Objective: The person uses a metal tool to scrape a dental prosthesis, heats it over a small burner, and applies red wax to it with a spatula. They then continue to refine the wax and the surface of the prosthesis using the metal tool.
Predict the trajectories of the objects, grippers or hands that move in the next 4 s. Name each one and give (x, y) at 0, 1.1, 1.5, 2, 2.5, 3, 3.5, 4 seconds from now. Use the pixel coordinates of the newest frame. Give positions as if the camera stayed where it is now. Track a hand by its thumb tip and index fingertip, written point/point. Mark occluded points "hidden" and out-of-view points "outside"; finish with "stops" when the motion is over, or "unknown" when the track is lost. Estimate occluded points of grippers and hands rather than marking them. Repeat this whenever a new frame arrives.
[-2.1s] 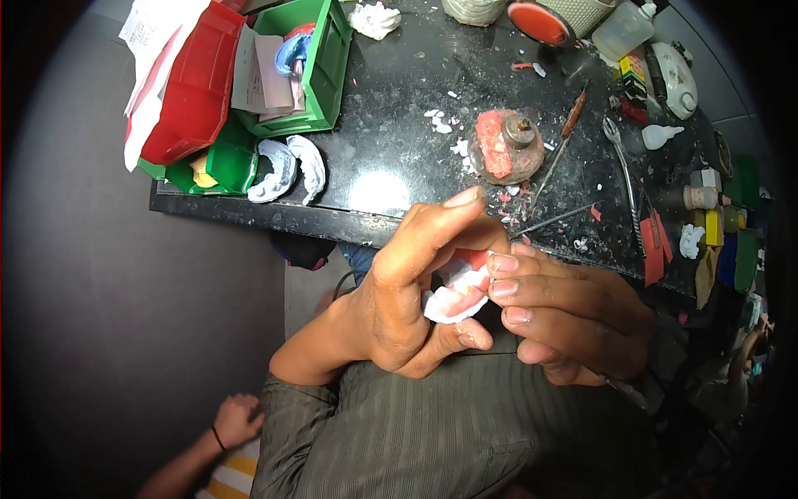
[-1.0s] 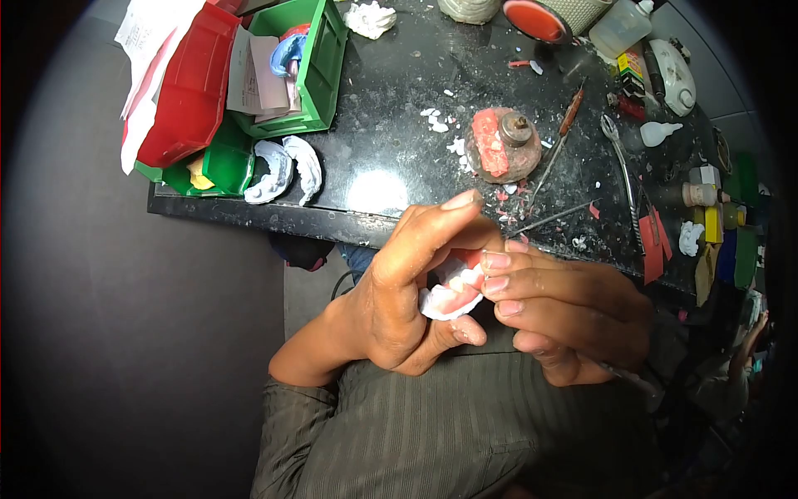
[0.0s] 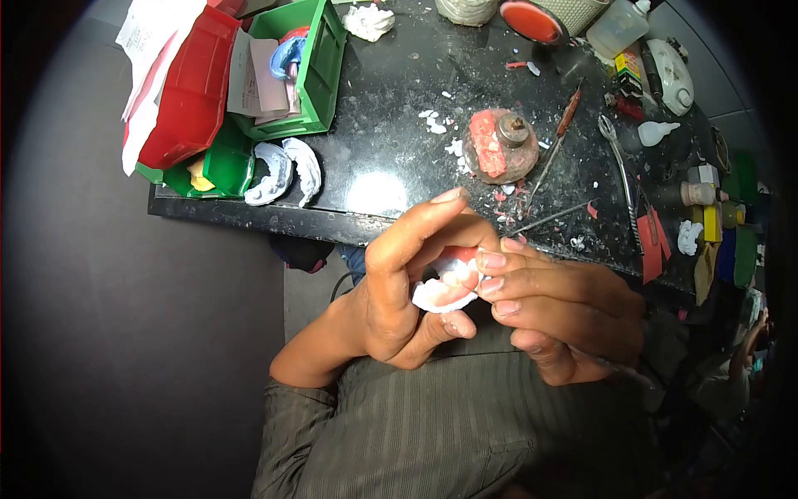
white dental cast with pink wax denture: (448, 282) (472, 260) (460, 248) (460, 258) (457, 259) (459, 258) (454, 262) (450, 265)
slim metal carving tool: (582, 353) (583, 334) (573, 324) (567, 308) (568, 317) (569, 310) (579, 303) (575, 311)
left hand: (473, 348)/(455, 192) (487, 279)/(438, 198) (483, 265)/(404, 218) (491, 287)/(392, 232) (490, 289)/(391, 231) (486, 283)/(395, 244) (494, 302)/(406, 236) (495, 321)/(396, 238)
right hand: (522, 341)/(517, 310) (544, 325)/(534, 288) (535, 313)/(523, 279) (524, 295)/(512, 272) (521, 297)/(508, 278) (515, 295)/(510, 273) (539, 293)/(525, 279) (527, 303)/(513, 292)

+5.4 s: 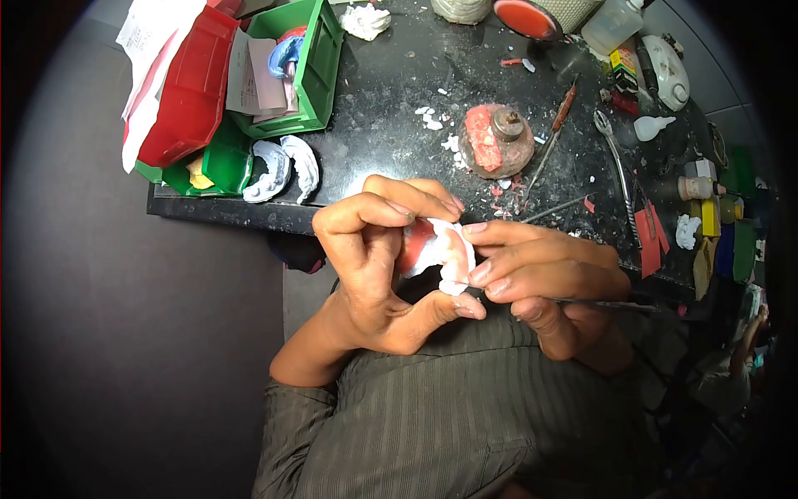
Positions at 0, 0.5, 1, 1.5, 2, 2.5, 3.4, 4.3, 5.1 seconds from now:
white dental cast with pink wax denture: (443, 249) (443, 249) (403, 239) (416, 281) (407, 278) (411, 277) (409, 272) (386, 195) (457, 275)
slim metal carving tool: (576, 302) (583, 281) (649, 253) (546, 305) (524, 311) (524, 311) (539, 315) (658, 234) (576, 308)
left hand: (483, 306)/(406, 210) (478, 317)/(412, 202) (323, 179)/(407, 177) (316, 194)/(437, 247) (345, 213)/(427, 234) (323, 188)/(427, 224) (329, 187)/(417, 217) (352, 151)/(434, 132) (435, 190)/(470, 264)
right hand: (512, 298)/(501, 281) (550, 306)/(529, 269) (642, 294)/(601, 259) (505, 303)/(502, 278) (480, 299)/(482, 281) (479, 300)/(475, 282) (495, 298)/(493, 274) (659, 245)/(632, 221) (548, 332)/(530, 289)

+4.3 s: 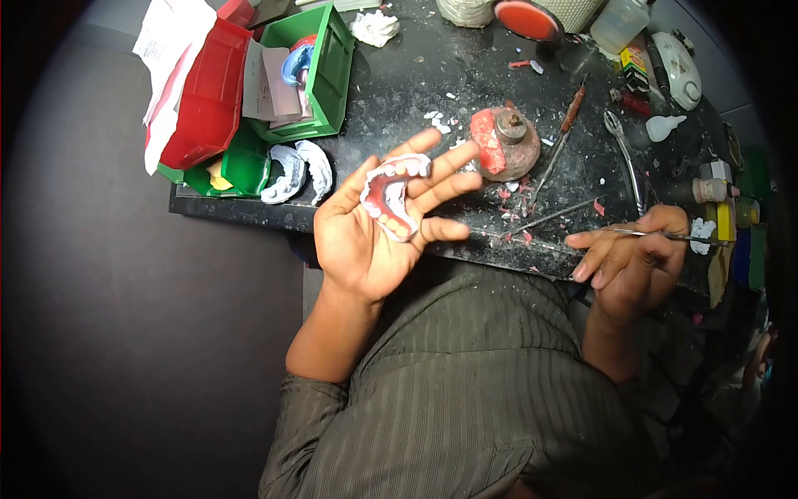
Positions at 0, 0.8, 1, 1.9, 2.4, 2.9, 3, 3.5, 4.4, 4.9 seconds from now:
white dental cast with pink wax denture: (391, 197) (453, 274) (450, 271) (446, 269) (446, 266) (437, 267) (435, 269) (434, 266) (464, 216) (479, 230)
slim metal carving tool: (661, 236) (568, 310) (569, 313) (576, 306) (573, 306) (631, 276) (635, 276) (615, 282) (568, 251) (586, 274)
left hand: (359, 155)/(436, 136) (433, 193)/(468, 264) (432, 192)/(462, 264) (428, 192)/(460, 257) (434, 192)/(456, 252) (413, 181)/(450, 253) (409, 182)/(447, 257) (410, 180)/(447, 252) (453, 232)/(444, 145) (473, 257)/(474, 170)
right hand: (661, 247)/(635, 222) (538, 332)/(523, 289) (532, 316)/(516, 288) (528, 304)/(514, 287) (531, 303)/(512, 290) (631, 342)/(588, 283) (638, 333)/(593, 279) (593, 332)/(571, 283) (581, 267)/(583, 238) (573, 296)/(574, 255)

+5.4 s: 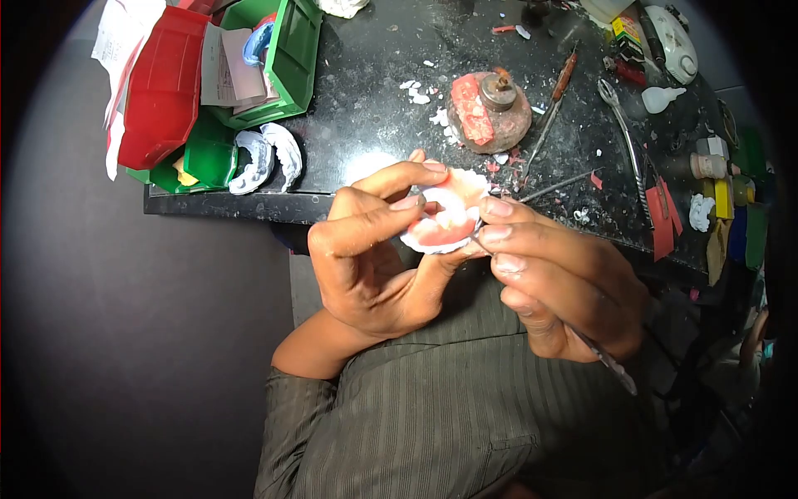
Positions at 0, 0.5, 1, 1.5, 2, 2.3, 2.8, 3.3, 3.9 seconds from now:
white dental cast with pink wax denture: (445, 213) (442, 217) (442, 214) (444, 212) (442, 210) (436, 206) (376, 128) (412, 60) (481, 66)
slim metal carving tool: (572, 329) (571, 339) (567, 331) (566, 321) (593, 264) (678, 255) (696, 186) (687, 183) (691, 192)
left hand: (485, 246)/(415, 207) (469, 243)/(404, 216) (465, 239)/(408, 218) (475, 246)/(428, 217) (479, 249)/(402, 211) (475, 244)/(395, 194) (324, 112)/(394, 90) (350, 25)/(391, 37) (475, 61)/(441, 41)
right hand: (521, 291)/(521, 259) (501, 281)/(504, 259) (502, 278)/(505, 257) (503, 276)/(505, 253) (570, 308)/(556, 234) (665, 307)/(639, 223) (685, 185)/(658, 163) (683, 181)/(660, 166) (677, 191)/(657, 176)

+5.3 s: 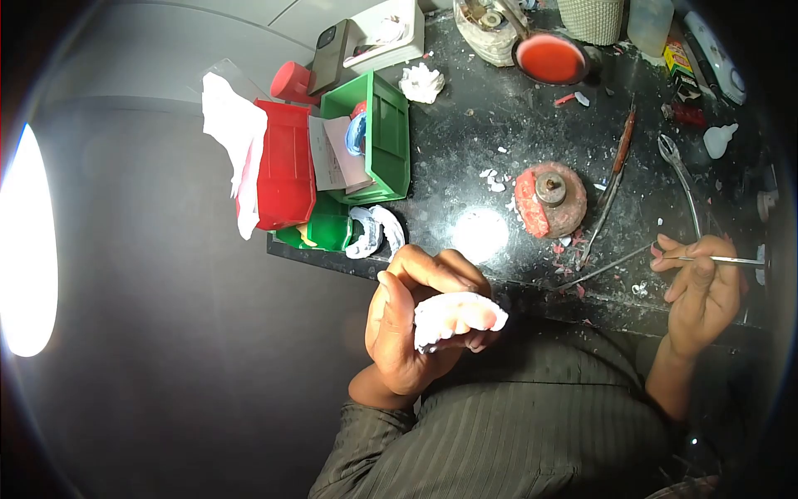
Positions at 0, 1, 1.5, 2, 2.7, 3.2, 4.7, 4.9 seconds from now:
white dental cast with pink wax denture: (456, 321) (495, 169) (538, 165) (432, 236) (404, 411) (406, 392) (416, 367) (412, 368)
left hand: (366, 277)/(456, 287) (448, 180)/(470, 145) (537, 185)/(512, 141) (350, 238)/(429, 216) (285, 379)/(407, 381) (291, 362)/(412, 362) (367, 325)/(448, 285) (366, 319)/(447, 287)
right hand: (705, 256)/(690, 244) (700, 275)/(692, 255) (697, 280)/(687, 261) (699, 271)/(690, 255) (688, 252)/(676, 245) stops

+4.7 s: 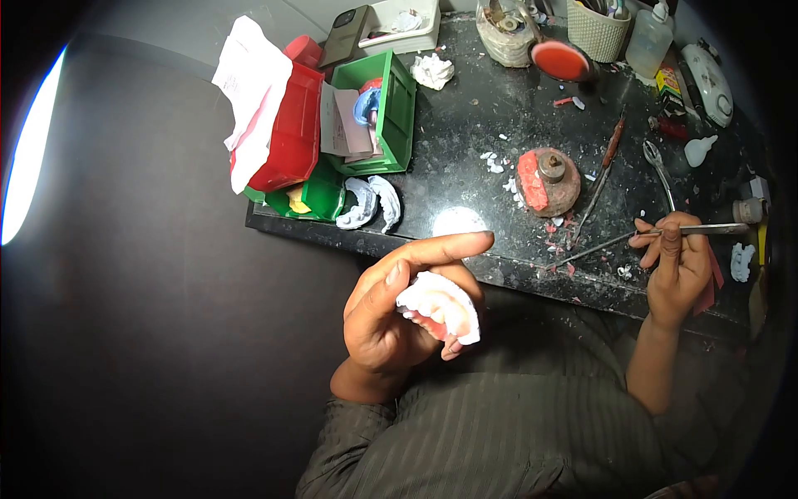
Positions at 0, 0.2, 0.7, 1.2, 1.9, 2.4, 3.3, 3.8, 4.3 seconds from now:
white dental cast with pink wax denture: (439, 308) (433, 312) (431, 326) (482, 250) (493, 286) (508, 305) (499, 305) stops
slim metal carving tool: (694, 230) (693, 230) (692, 230) (694, 233) (683, 240) (611, 348) (594, 348) (592, 344) (591, 341)
left hand: (390, 259)/(474, 224) (386, 255)/(472, 227) (383, 275)/(474, 256) (490, 288)/(464, 201) (487, 324)/(477, 224) (483, 325)/(514, 261) (481, 327)/(507, 258) stops
right hand: (669, 224)/(660, 220) (669, 224)/(659, 222) (669, 225)/(658, 222) (666, 222)/(661, 215) (659, 221)/(655, 205) (574, 344)/(574, 317) (551, 338)/(552, 316) stops

